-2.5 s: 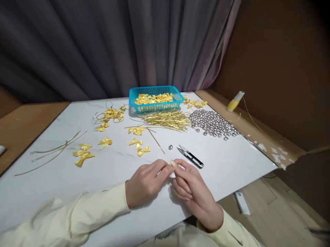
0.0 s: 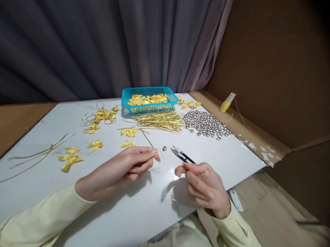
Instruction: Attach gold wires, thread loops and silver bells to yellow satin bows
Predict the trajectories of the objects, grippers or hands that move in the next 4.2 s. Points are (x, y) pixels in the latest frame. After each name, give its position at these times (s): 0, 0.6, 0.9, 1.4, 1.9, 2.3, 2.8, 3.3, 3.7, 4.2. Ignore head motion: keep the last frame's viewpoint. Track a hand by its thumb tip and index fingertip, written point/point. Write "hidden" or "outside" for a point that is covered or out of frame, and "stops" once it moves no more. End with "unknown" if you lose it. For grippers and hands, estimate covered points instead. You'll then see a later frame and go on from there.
thin yellow thread: (155, 153) (161, 164) (163, 174) (165, 165) (164, 175) (165, 169) (165, 169) (168, 167) (169, 171) (168, 166)
left hand: (157, 150)/(159, 163) (163, 162)/(164, 173) (162, 178)/(170, 187) (164, 166)/(176, 162) (165, 178)/(156, 190) (168, 168)/(158, 187) (168, 168)/(157, 187) (168, 163)/(163, 181) (169, 169)/(163, 188) (166, 164)/(162, 179)
right hand: (182, 165)/(176, 177) (165, 178)/(170, 153) (170, 170)/(164, 180) (171, 168)/(173, 182) (170, 176)/(172, 184) (163, 177)/(156, 167) (164, 181)/(165, 165) (169, 175)/(167, 165) (168, 173)/(170, 174) (169, 168)/(166, 166)

